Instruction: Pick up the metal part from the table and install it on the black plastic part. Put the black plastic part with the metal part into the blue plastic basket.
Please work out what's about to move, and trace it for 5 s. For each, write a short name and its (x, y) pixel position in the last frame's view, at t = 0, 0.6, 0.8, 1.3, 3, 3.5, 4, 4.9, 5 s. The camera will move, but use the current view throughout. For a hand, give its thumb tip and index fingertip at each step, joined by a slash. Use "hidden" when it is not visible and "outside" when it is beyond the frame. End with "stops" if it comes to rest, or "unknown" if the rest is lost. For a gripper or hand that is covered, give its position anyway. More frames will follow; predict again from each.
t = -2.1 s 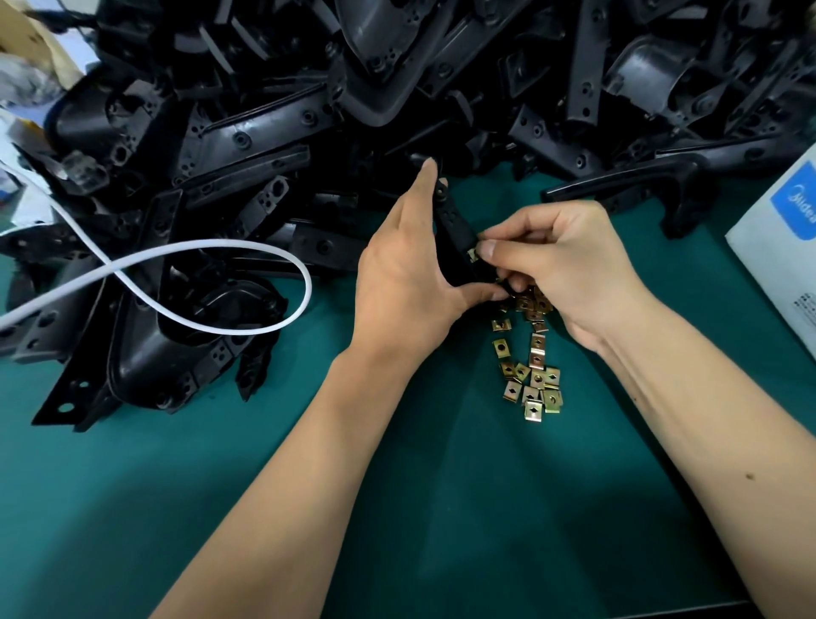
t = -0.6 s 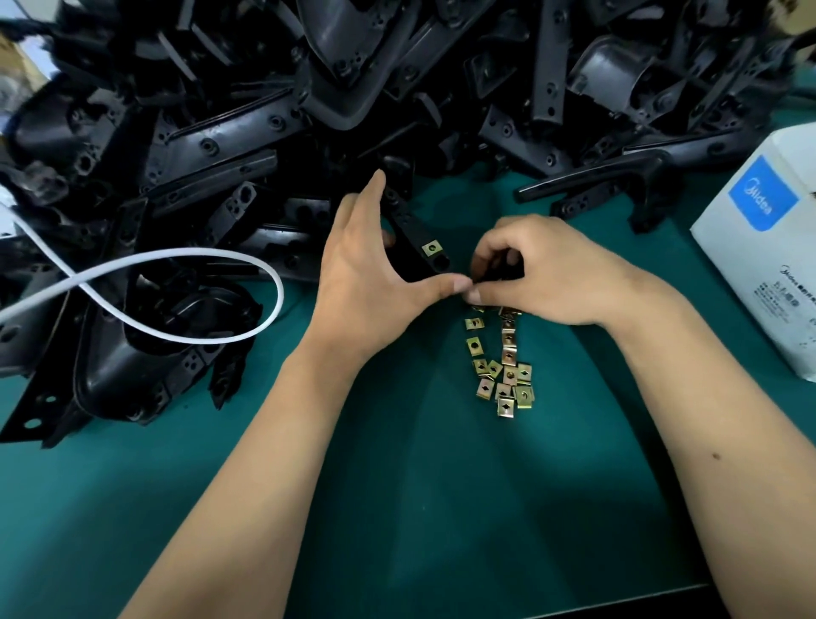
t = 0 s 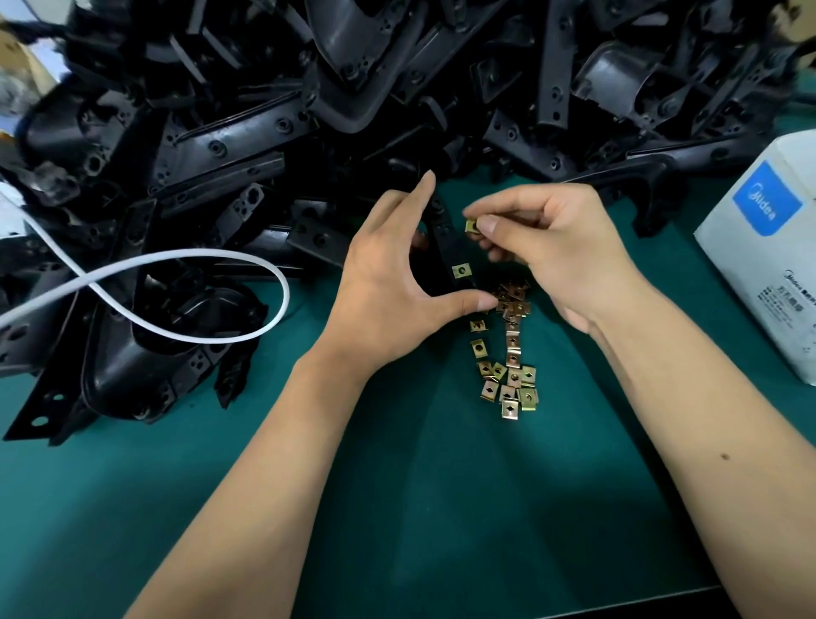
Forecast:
black plastic bracket: (445, 249) (449, 249) (450, 249) (453, 248) outside outside outside hidden hidden
black plastic bracket: (644, 179) (644, 179) (644, 179) (644, 179) (644, 179) hidden hidden hidden (609, 188)
right hand: (481, 225)/(468, 212) (475, 229)/(473, 214) (474, 234)/(472, 219) (485, 232)/(492, 201) outside outside outside (597, 215)/(589, 190) (571, 235)/(568, 180)

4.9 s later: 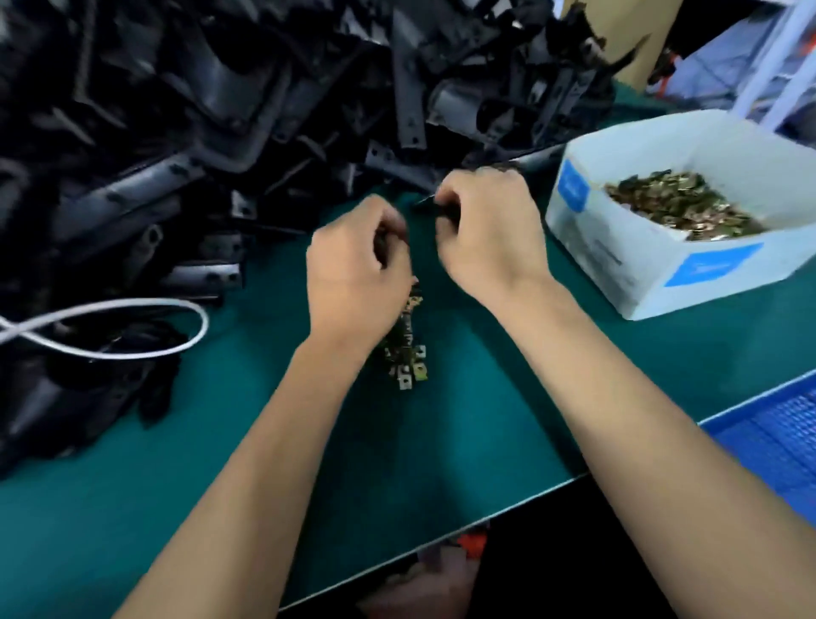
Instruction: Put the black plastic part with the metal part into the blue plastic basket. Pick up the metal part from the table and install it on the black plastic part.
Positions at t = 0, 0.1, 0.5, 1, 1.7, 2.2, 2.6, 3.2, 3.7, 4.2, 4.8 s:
black plastic bracket: hidden (468, 192) (422, 227) (380, 199) (289, 215) (288, 228) (282, 228) (284, 230) stops
brass clip nut: hidden hidden hidden hidden (368, 306) (366, 232) (369, 261) hidden hidden hidden hidden
brass clip nut: hidden hidden hidden hidden hidden hidden hidden (377, 278) (369, 241) (352, 231) (351, 231)
left hand: (387, 242)/(403, 240) (349, 258)/(364, 256) (339, 248)/(347, 242) (361, 243)/(359, 238) (320, 230)/(295, 216) (333, 234)/(310, 211) (330, 227)/(306, 211) (332, 230)/(306, 212) (330, 227)/(307, 211) (319, 234)/(320, 219) (320, 233)/(318, 216)
right hand: (447, 214)/(440, 196) (444, 234)/(434, 191) (409, 244)/(379, 226) (366, 190)/(379, 157) (366, 311)/(376, 298) (371, 252)/(350, 224) (374, 257)/(357, 249) (369, 287)/(367, 276) (371, 239)/(368, 242) (360, 240)/(349, 224) (357, 241)/(345, 222)

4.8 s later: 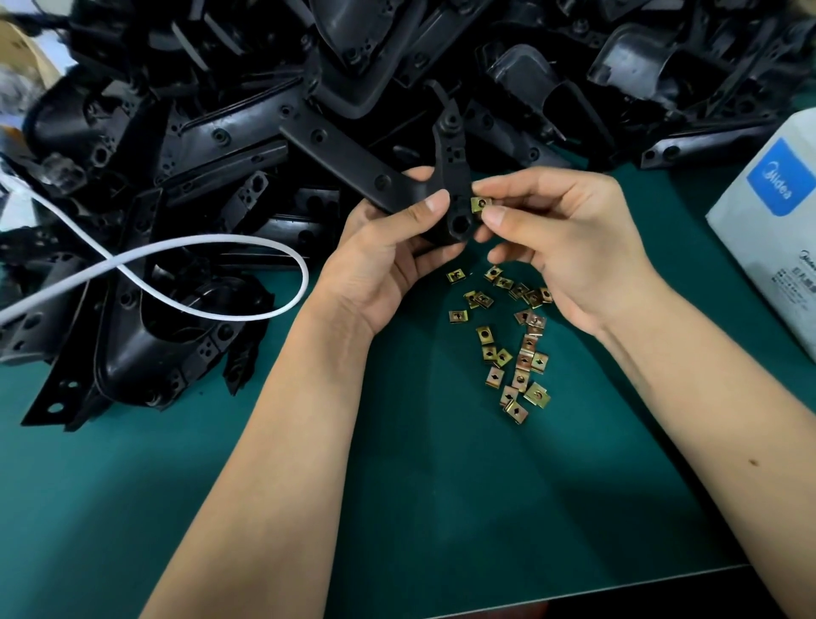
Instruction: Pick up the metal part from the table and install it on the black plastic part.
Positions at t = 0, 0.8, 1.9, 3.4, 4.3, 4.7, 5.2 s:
black plastic bracket: (402, 194) (415, 197) (381, 193) (403, 227) (418, 231) (400, 220) (523, 167)
brass clip nut: (481, 204) (479, 218) (444, 198) (458, 254) (477, 258) (470, 224) (622, 176)
brass clip nut: (455, 274) (455, 274) hidden (484, 199) (477, 208) (456, 184) (636, 108)
left hand: (442, 201)/(435, 179) (458, 216)/(449, 189) (430, 201)/(402, 182) (449, 217)/(418, 225) (466, 221)/(434, 229) (443, 216)/(415, 216) (570, 169)/(531, 144)
right hand: (485, 217)/(477, 192) (487, 220)/(503, 181) (455, 280)/(463, 278) (496, 193)/(485, 211) (486, 195)/(489, 232) (455, 221)/(472, 244) (612, 177)/(625, 215)

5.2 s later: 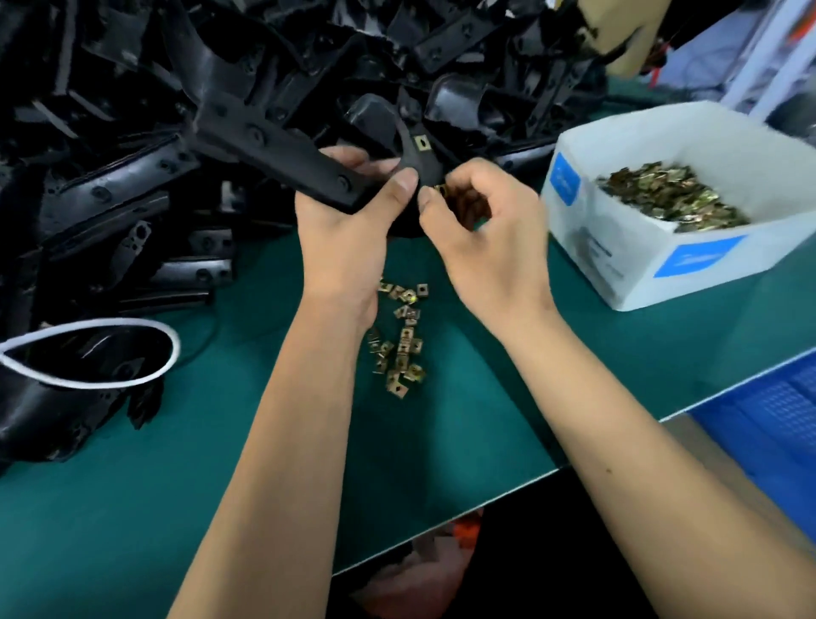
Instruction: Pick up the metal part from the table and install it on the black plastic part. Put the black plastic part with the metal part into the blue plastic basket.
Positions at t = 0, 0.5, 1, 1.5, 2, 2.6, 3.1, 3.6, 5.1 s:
black plastic bracket: (367, 191) outside (761, 520) hidden hidden hidden hidden hidden hidden
black plastic bracket: (108, 223) (108, 223) (108, 223) (108, 223) (108, 223) (108, 223) (110, 224) (224, 170) (245, 237)
left hand: (405, 189)/(372, 173) outside (800, 566)/(762, 530) outside (412, 216)/(425, 202) (35, 255)/(2, 228) (39, 288)/(14, 226) (223, 205)/(179, 188) (285, 219)/(314, 220)
right hand: (430, 192)/(447, 219) outside (773, 544)/(763, 542) unknown

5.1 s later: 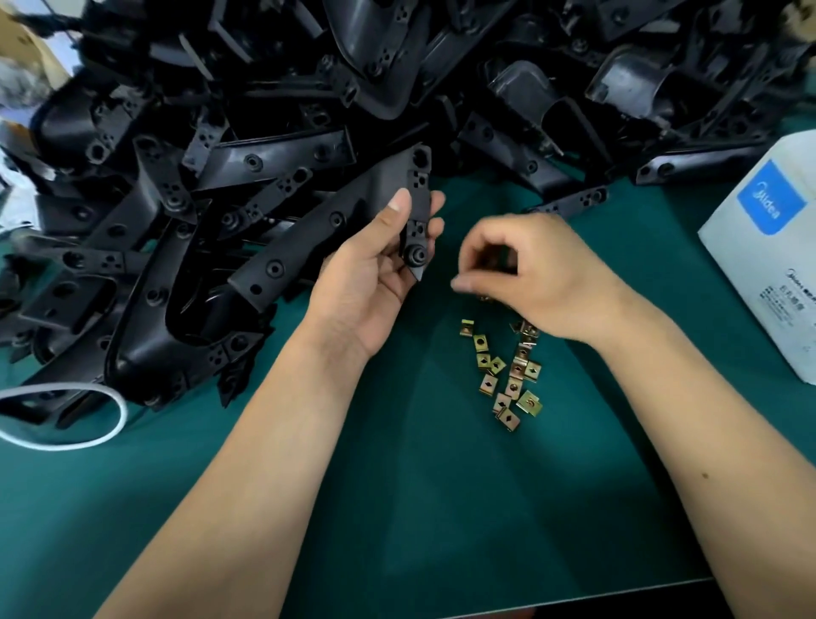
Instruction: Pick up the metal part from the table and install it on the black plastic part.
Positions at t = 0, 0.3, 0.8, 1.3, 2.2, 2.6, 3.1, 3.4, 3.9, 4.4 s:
black plastic bracket: (357, 211) (372, 214) (373, 214) (383, 211) (347, 215) (355, 215) (378, 216) (376, 214) (384, 218) (386, 218)
brass clip nut: hidden (453, 227) (449, 230) (443, 238) (408, 227) (414, 235) (437, 247) (435, 246) (439, 253) (445, 256)
brass clip nut: (467, 328) (467, 328) (467, 328) (467, 328) (468, 322) (452, 270) (466, 202) (466, 202) (459, 207) (456, 207)
left hand: (409, 198)/(437, 203) (424, 203)/(450, 216) (424, 203)/(447, 219) (432, 209)/(460, 236) (395, 196)/(407, 215) (407, 199)/(419, 216) (429, 214)/(445, 214) (431, 211)/(444, 213) (438, 219)/(450, 220) (442, 221)/(453, 220)
right hand: (452, 285)/(464, 278) (457, 231)/(454, 227) (454, 236)/(467, 223) (449, 242)/(481, 225) (449, 339)/(466, 321) (446, 254)/(452, 272) (473, 211)/(468, 201) (473, 213)/(469, 204) (467, 219)/(473, 202) (473, 211)/(470, 175)

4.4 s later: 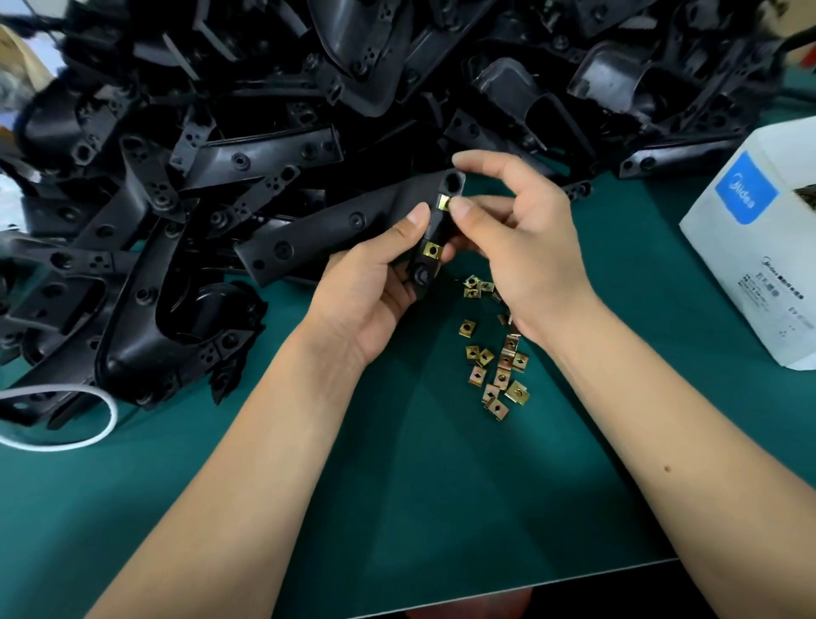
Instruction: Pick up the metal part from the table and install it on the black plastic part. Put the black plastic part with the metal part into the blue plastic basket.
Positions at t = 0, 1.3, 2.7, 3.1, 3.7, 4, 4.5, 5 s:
black plastic bracket: (255, 158) (255, 158) (255, 158) (257, 153) (305, 166) (342, 163) (365, 202) (326, 189)
brass clip nut: hidden hidden hidden hidden (448, 255) (440, 233) (459, 231) (440, 232)

